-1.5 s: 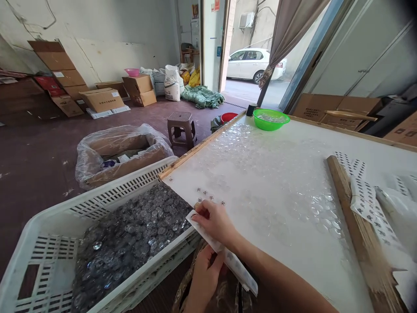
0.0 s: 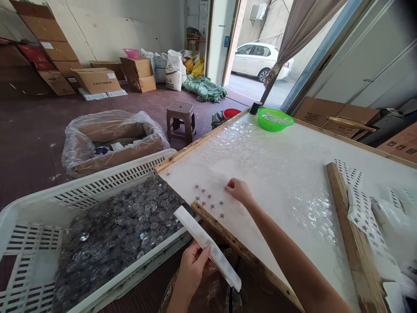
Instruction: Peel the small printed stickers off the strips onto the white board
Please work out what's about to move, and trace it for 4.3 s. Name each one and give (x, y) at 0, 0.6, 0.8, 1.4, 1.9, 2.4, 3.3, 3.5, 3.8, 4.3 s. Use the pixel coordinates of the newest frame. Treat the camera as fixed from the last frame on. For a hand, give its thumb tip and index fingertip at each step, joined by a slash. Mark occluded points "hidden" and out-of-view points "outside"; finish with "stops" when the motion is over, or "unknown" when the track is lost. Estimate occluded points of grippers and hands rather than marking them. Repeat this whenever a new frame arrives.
white sticker backing strip: (208, 245) (211, 248) (210, 248) (203, 244) (205, 260) (203, 257) (196, 250) (192, 250) (199, 248) (201, 249)
small printed sticker: (225, 187) (226, 192) (229, 190) (231, 197) (234, 205) hidden hidden hidden hidden hidden
left hand: (212, 246)/(214, 253) (214, 248)/(217, 250) (213, 248)/(216, 251) (205, 244)/(208, 236) (205, 246)/(208, 247) (202, 245)/(206, 245) (196, 239)/(199, 241) (192, 237)/(196, 239) (197, 239)/(202, 238) (199, 241)/(203, 239)
right hand: (228, 189)/(228, 189) (228, 192)/(228, 190) (232, 191)/(230, 191) (228, 190)/(227, 186) (236, 200)/(229, 197) (223, 215)/(219, 201) (201, 187)/(191, 175) (188, 189)/(180, 178) (197, 195)/(197, 198) (203, 194)/(197, 189)

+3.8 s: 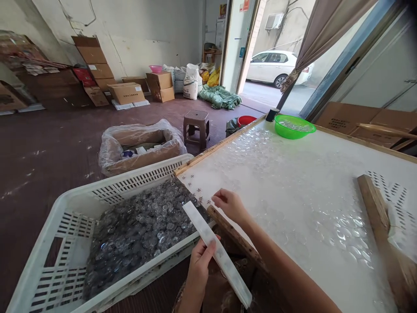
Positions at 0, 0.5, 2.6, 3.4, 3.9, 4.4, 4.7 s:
white sticker backing strip: (216, 250) (218, 250) outside hidden hidden hidden hidden
white strip of printed stickers: hidden hidden hidden hidden (230, 249) (219, 238) (209, 234)
small printed sticker: hidden hidden hidden hidden (285, 279) (269, 251) (259, 218)
small printed sticker: hidden hidden hidden hidden (286, 280) (260, 248) (249, 242)
small printed sticker: hidden hidden hidden hidden (257, 263) (240, 243) (232, 239)
small printed sticker: hidden hidden hidden hidden (244, 257) (229, 240) (222, 236)
small printed sticker: hidden hidden hidden hidden (233, 250) (219, 238) (212, 234)
small printed sticker: hidden hidden hidden hidden (223, 244) (209, 236) (203, 230)
small printed sticker: hidden hidden hidden hidden (212, 238) (200, 234) (194, 228)
small printed sticker: hidden hidden hidden hidden (202, 232) (190, 231) (185, 225)
small printed sticker: hidden hidden hidden hidden (193, 227) (181, 229) (176, 223)
right hand: (214, 198)/(213, 201) (218, 197)/(213, 192) outside outside (284, 278)/(282, 277) (274, 246)/(271, 250) (260, 216)/(262, 219)

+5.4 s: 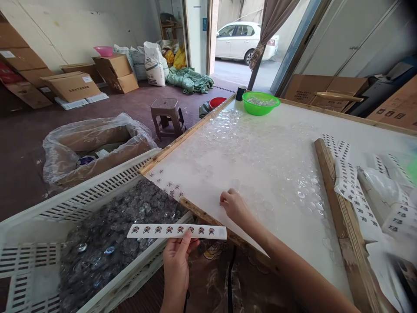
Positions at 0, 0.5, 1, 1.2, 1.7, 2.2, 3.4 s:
small printed sticker: (212, 231) (211, 231) (228, 190) (227, 191) (218, 192) stops
small printed sticker: (191, 230) (191, 232) (186, 229) (187, 229) (189, 230) (192, 231) (200, 231)
small printed sticker: (180, 230) (180, 232) (176, 230) (176, 229) (178, 231) (182, 232) (190, 231)
small printed sticker: (169, 230) (169, 232) (165, 231) (166, 230) (167, 231) (171, 232) (179, 229)
small printed sticker: (158, 230) (157, 232) (154, 233) (155, 231) (156, 232) (160, 232) (168, 229)
small printed sticker: (147, 230) (145, 232) (142, 234) (143, 233) (145, 232) (148, 233) (157, 227)
small printed sticker: (135, 230) (132, 232) (131, 235) (132, 234) (133, 233) (137, 234) (146, 227)
left hand: (190, 232)/(188, 230) (190, 233)/(188, 232) (186, 231)/(183, 230) (186, 231)/(183, 230) (188, 233)/(186, 230) (190, 233)/(189, 231) (195, 236)/(196, 233)
right hand: (225, 202)/(222, 203) (211, 231)/(211, 233) (229, 187)/(231, 190) (228, 190)/(230, 192) (221, 191)/(218, 187) (206, 227)/(203, 231) (209, 219)/(205, 217)

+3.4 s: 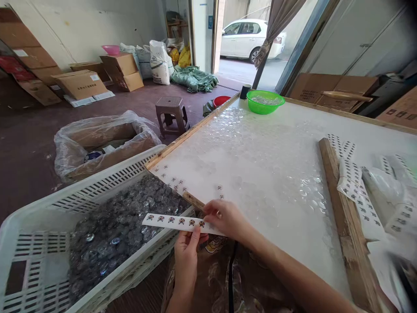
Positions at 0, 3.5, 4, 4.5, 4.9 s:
small printed sticker: (171, 220) (179, 214) (172, 217) stops
small printed sticker: (161, 218) (170, 212) (163, 215) (163, 215) (162, 219)
small printed sticker: (150, 217) (161, 210) (155, 213) (154, 213) (152, 217)
right hand: (210, 213)/(207, 211) (230, 199)/(224, 194) (230, 192)/(231, 193) (227, 194)/(225, 194) (220, 199)/(217, 196)

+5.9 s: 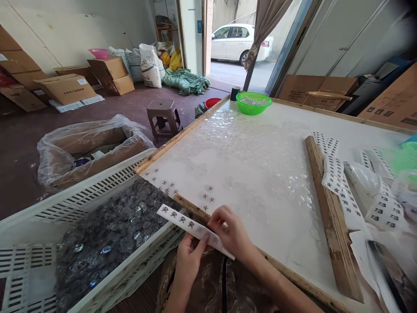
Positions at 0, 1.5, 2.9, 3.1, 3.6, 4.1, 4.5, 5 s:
white strip of printed stickers: (196, 230) (199, 233) (202, 232) (202, 233) (201, 232) (203, 232) (208, 237) (206, 234)
small printed sticker: (191, 224) (197, 227) (227, 209) (227, 210) (226, 208) (228, 207) hidden hidden
small printed sticker: (182, 219) (189, 222) (190, 218) (189, 218) (190, 217) (191, 217) (198, 222) (241, 196)
small printed sticker: (173, 214) (182, 216) (182, 211) (181, 212) (182, 211) (183, 211) (191, 215) (188, 210)
small printed sticker: (165, 210) (173, 210) (175, 205) (174, 206) (174, 205) (175, 205) (183, 208) (181, 204)
left hand: (209, 235)/(207, 231) (213, 241)/(213, 238) (213, 240)/(212, 238) (212, 241)/(213, 238) (212, 239)/(211, 237) (211, 239)/(212, 237) (217, 244)/(218, 242) (215, 240)/(215, 238)
right hand: (216, 221)/(215, 224) (201, 225)/(198, 226) (230, 210)/(228, 209) (230, 210)/(226, 208) (228, 212)/(225, 208) (227, 209)/(225, 207) (202, 220)/(201, 218) (240, 197)/(243, 201)

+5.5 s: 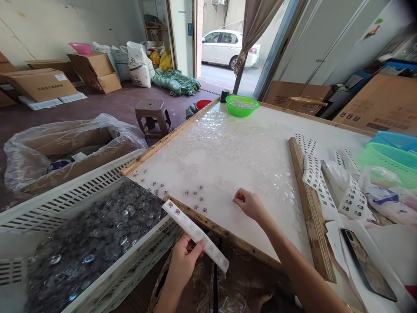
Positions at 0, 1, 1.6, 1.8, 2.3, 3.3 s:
white strip of printed stickers: (197, 233) (207, 240) (203, 237) (203, 236) (208, 241) (205, 237)
small printed sticker: (177, 211) (195, 215) (244, 206) (241, 208) (237, 209) (230, 213)
small printed sticker: (170, 204) (189, 207) (182, 204) (182, 203) (189, 206) (252, 212)
left hand: (206, 240)/(206, 239) (215, 247)/(215, 245) (210, 243)/(211, 239) (210, 243)/(211, 240) (214, 248)/(216, 247) (212, 245)/(212, 243)
right hand: (236, 200)/(237, 202) (198, 213)/(198, 216) (246, 204)/(248, 208) (243, 206)/(244, 209) (213, 206)/(210, 202) (254, 210)/(257, 216)

